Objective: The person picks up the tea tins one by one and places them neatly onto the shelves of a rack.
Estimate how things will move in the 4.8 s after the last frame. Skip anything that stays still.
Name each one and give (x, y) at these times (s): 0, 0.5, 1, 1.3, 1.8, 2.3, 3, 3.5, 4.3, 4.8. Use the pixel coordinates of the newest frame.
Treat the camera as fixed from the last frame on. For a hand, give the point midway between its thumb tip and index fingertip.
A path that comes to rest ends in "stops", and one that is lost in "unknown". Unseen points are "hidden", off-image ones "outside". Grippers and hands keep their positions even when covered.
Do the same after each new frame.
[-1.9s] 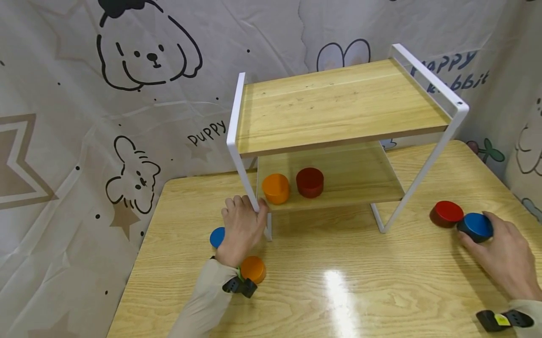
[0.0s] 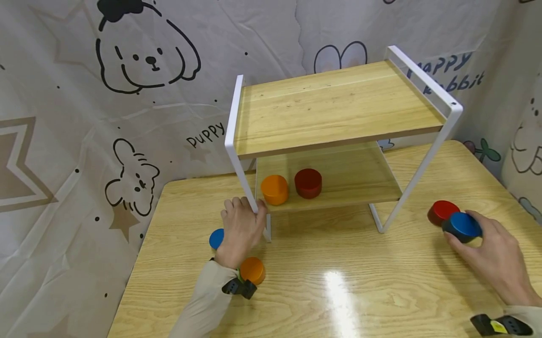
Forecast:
blue round tea tin: (462, 227) (454, 222) (451, 224) (449, 224) (447, 225) (447, 224) (437, 223) (428, 219) (400, 213) (387, 204)
right hand: (452, 222) (444, 218) (441, 219) (438, 220) (437, 221) (435, 221) (426, 221) (418, 218) (391, 211) (376, 203)

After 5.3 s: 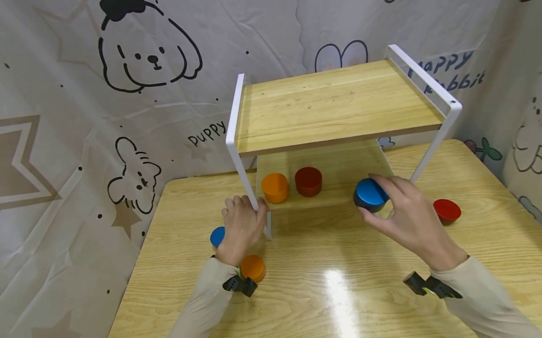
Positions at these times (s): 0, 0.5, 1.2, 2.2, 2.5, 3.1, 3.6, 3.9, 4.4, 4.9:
blue round tea tin: (371, 194) (357, 187) (354, 182) (345, 179) stops
right hand: (361, 192) (350, 186) (345, 181) (338, 178) (337, 178) (335, 178) (336, 177) (338, 178) (350, 184) (370, 197)

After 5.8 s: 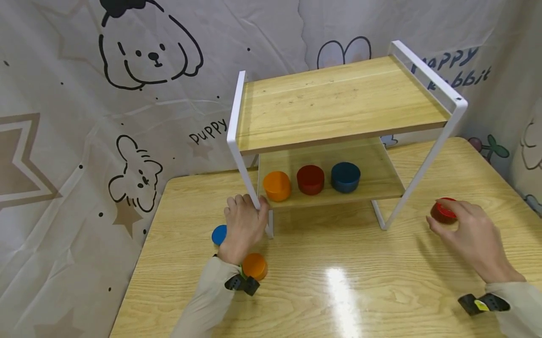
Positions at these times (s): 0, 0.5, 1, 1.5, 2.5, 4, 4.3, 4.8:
red round tea tin: (445, 210) (445, 210) (448, 211) (448, 211) (447, 210) (447, 210) (445, 209) (440, 200)
right hand: (428, 210) (439, 212) (441, 212) (441, 211) (442, 209) (439, 209) (437, 205) (434, 198)

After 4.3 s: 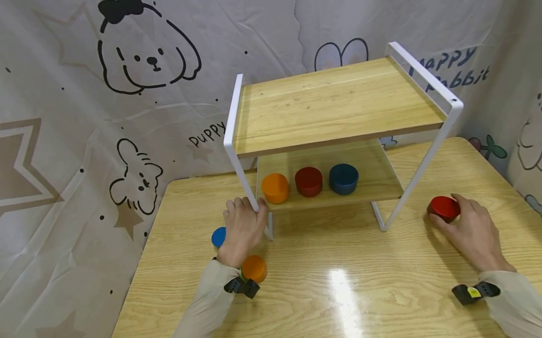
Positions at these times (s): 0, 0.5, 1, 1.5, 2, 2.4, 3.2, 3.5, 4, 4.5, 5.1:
red round tea tin: (443, 209) (438, 201) (435, 190) (427, 177) (427, 177) (434, 187) (417, 202) (398, 202) (380, 185) (376, 177) (375, 177)
right hand: (437, 205) (433, 198) (430, 189) (420, 177) (419, 179) (427, 188) (410, 203) (390, 203) (374, 185) (370, 175) (404, 193)

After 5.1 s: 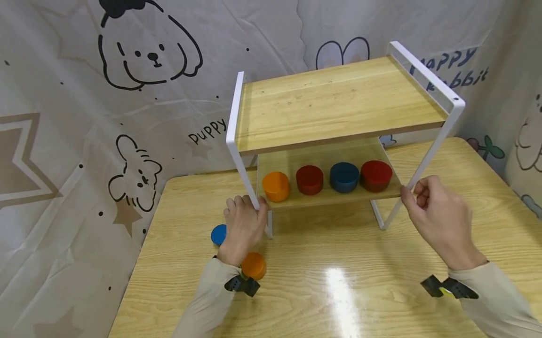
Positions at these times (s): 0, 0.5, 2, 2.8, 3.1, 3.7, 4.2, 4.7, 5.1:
orange round tea tin: (253, 266) (253, 266) (258, 261) (260, 256) (269, 248) (291, 232) (311, 220) (345, 194) (372, 157)
left hand: (258, 205) (258, 206) (260, 256) (263, 251) (272, 245) (293, 230) (311, 219) (343, 195) (369, 160)

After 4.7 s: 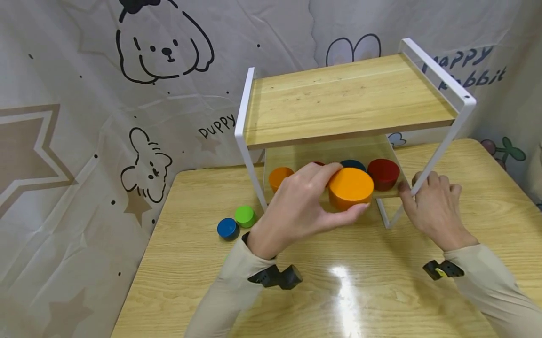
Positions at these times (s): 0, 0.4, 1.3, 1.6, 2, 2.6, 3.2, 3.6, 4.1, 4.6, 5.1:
orange round tea tin: (351, 190) (379, 152) (431, 95) (428, 93) (426, 91) (422, 95) stops
left hand: (349, 191) (377, 156) (424, 104) (422, 103) (421, 102) (405, 110) (363, 131) (325, 169) (275, 212) (242, 254) (239, 258)

